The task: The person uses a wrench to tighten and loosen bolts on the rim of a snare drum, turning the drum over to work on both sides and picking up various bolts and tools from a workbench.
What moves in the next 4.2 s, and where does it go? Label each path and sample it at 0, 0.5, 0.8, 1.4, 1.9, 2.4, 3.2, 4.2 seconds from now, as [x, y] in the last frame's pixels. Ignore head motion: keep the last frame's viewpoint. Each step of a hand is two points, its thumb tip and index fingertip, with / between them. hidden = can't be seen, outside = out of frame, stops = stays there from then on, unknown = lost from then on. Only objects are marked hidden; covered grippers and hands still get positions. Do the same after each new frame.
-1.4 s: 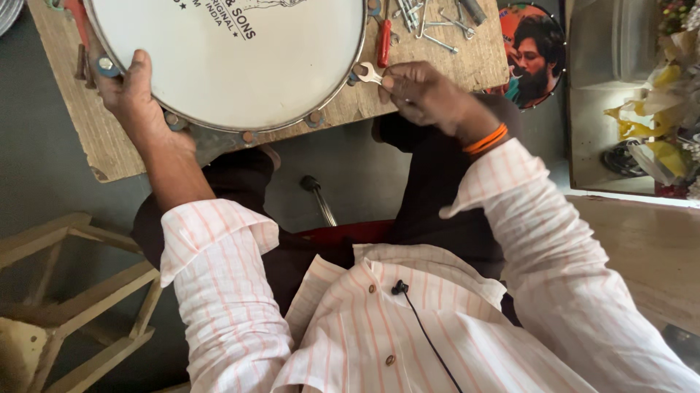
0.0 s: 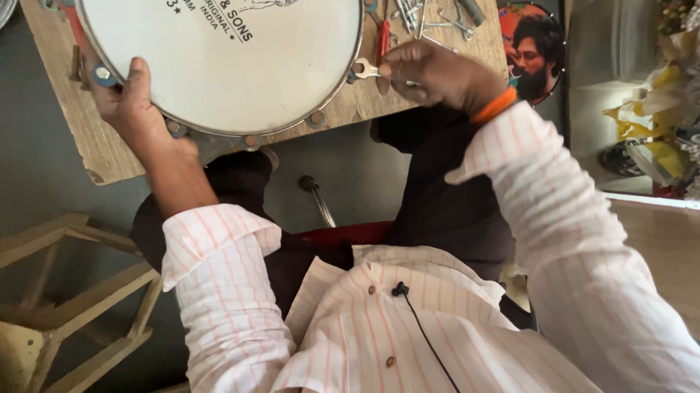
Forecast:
brass drum with white head: [221, 44] [214, 35] [221, 39] [225, 43] [222, 48] [240, 31] [224, 33] [218, 22]
silver open-ended wrench: [380, 72] [371, 74] [380, 85] [376, 81] [366, 78] [396, 106] [352, 91] [358, 85]
left hand: [145, 63]/[100, 39] [146, 75]/[107, 52] [154, 71]/[114, 43] [153, 69]/[118, 52] [159, 84]/[126, 68] [140, 58]/[124, 59] [148, 76]/[83, 25] [309, 110]/[288, 107]
right hand: [382, 70]/[384, 94] [378, 81]/[370, 105] [385, 86]/[384, 110] [378, 77]/[385, 99] [372, 83]/[367, 101] [403, 105]/[395, 126] [361, 89]/[360, 109] [363, 87]/[361, 108]

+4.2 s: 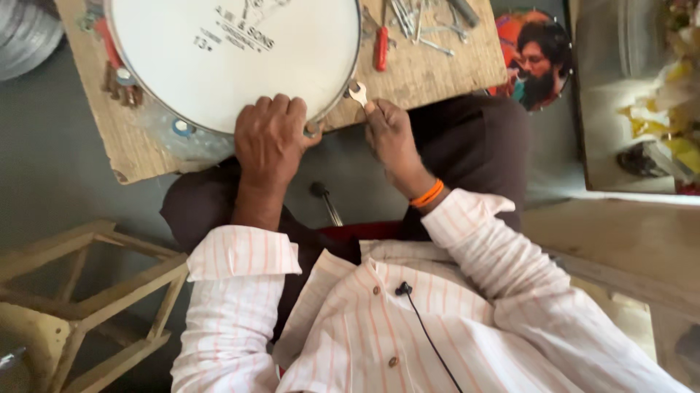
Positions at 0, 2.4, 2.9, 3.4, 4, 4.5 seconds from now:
brass drum with white head: [233, 46] [310, 42] [306, 37] outside outside outside
silver open-ended wrench: [363, 100] hidden hidden outside outside outside
left hand: [317, 125]/[297, 123] [332, 93]/[312, 94] [341, 75]/[322, 80] [272, 36]/[263, 57] [297, 34]/[273, 56] [285, 25]/[262, 53]
right hand: [369, 102]/[367, 122] [280, 78]/[278, 61] unknown

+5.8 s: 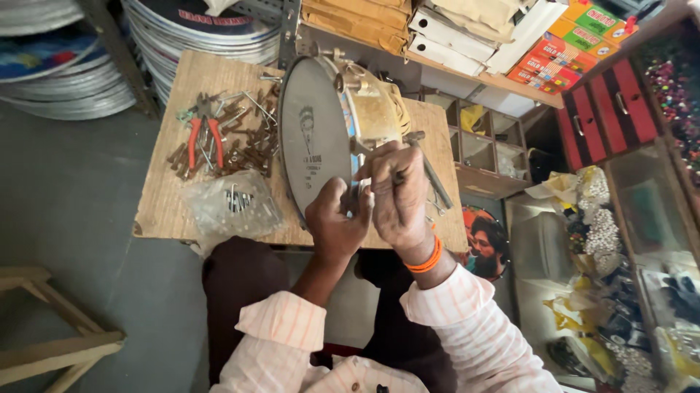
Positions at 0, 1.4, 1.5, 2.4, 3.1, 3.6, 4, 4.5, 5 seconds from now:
brass drum with white head: [339, 136] [302, 173] [296, 176] [295, 165] [303, 165] [303, 170] [294, 169] stops
silver open-ended wrench: [366, 166] [462, 168] [460, 183] [439, 207] [420, 164] [407, 160] [413, 163] [394, 153] [370, 164]
left hand: [371, 186]/[346, 203] [340, 180]/[339, 152] [344, 186]/[339, 157] [328, 134]/[337, 97] [349, 174]/[354, 135] [345, 176]/[324, 127] [330, 171]/[320, 128] [322, 164]/[341, 133] [323, 170]/[340, 134]
right hand: [380, 162]/[384, 168] [487, 157]/[486, 161] [488, 170]/[483, 174] [460, 192]/[452, 186] [461, 186]/[452, 172] [454, 193]/[453, 169] [455, 191]/[453, 171] [427, 180]/[422, 164] [364, 218]/[368, 204]

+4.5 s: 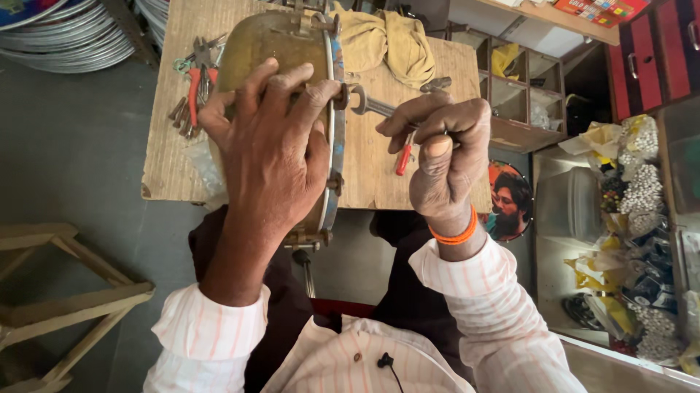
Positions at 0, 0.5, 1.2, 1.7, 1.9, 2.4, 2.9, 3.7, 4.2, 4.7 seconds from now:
brass drum with white head: [278, 127] [280, 128] [266, 116] [255, 143] [268, 138] [274, 125] [270, 124] [279, 166] [275, 169] [270, 157]
silver open-ended wrench: [394, 112] [365, 126] [367, 95] [427, 58] [394, 108] [389, 119] [358, 123] [386, 133] [418, 95] [387, 131]
left hand: [311, 125]/[331, 86] [313, 132]/[329, 87] [324, 137]/[328, 86] [301, 136]/[272, 75] [306, 127]/[291, 75] [303, 122]/[301, 66] [308, 123]/[301, 68] [329, 160]/[317, 105] [317, 152]/[307, 102] [314, 147]/[301, 94]
right hand: [435, 150]/[431, 126] [356, 195]/[364, 176] [394, 124]/[396, 87] [465, 9]/[446, 16] [481, 112]/[458, 104] [423, 161]/[425, 139] [347, 189]/[366, 175] [395, 123]/[399, 112] [462, 34]/[440, 38] [413, 164]/[413, 147]

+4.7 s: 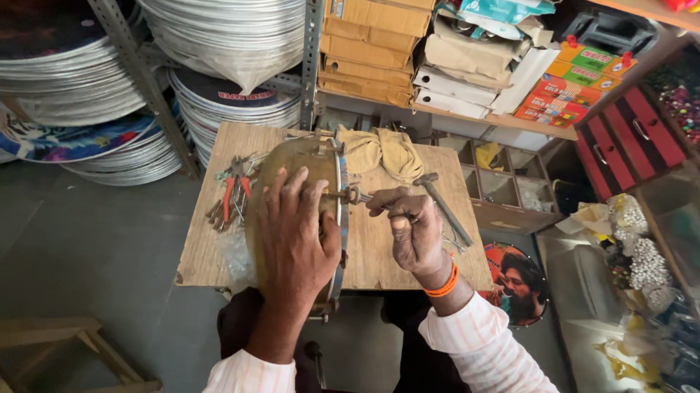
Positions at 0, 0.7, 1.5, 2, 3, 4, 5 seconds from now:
brass drum with white head: [295, 224] [294, 218] [306, 230] [310, 210] [319, 227] [355, 206] [348, 212]
silver open-ended wrench: [377, 201] [371, 198] [396, 182] [377, 300] [377, 270] hidden [425, 272]
left hand: [327, 216]/[319, 180] [324, 213]/[319, 178] [330, 255]/[324, 228] [334, 219]/[331, 205] [314, 208]/[315, 188] [365, 191]/[362, 182] [362, 203]/[369, 189]
right hand: [396, 222]/[398, 213] [378, 212]/[381, 197] [432, 175]/[418, 170] [367, 268]/[359, 260] [358, 266]/[366, 254] [362, 297]/[371, 288] [424, 268]/[426, 266]

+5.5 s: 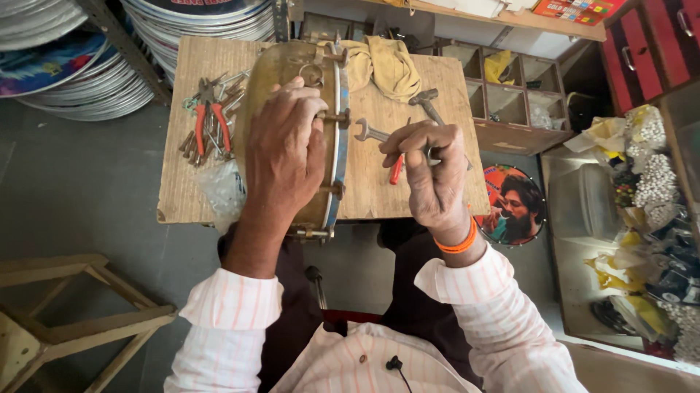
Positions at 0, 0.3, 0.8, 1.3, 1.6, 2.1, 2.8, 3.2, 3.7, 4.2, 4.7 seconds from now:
silver open-ended wrench: [388, 139] [373, 141] [356, 140] [360, 124] [372, 94] [408, 143] [373, 142] [365, 139] [361, 149] [364, 132] [387, 84]
left hand: [316, 123]/[320, 108] [316, 122]/[318, 107] [314, 123]/[315, 107] [331, 128]/[322, 104] [333, 129]/[322, 104] [328, 141]/[317, 105] [324, 138]/[307, 88] [325, 137]/[305, 89] [327, 135]/[315, 105] [338, 139]/[328, 107] [341, 132]/[329, 97]
right hand: [414, 155]/[416, 144] [393, 173]/[389, 165] [351, 183]/[358, 178] [375, 155]/[375, 140] [401, 34]/[388, 42] [457, 162]/[446, 152] [399, 175]/[396, 165] [374, 176]/[379, 172] [356, 197]/[368, 189] [365, 176]/[376, 154] [419, 55]/[407, 52]

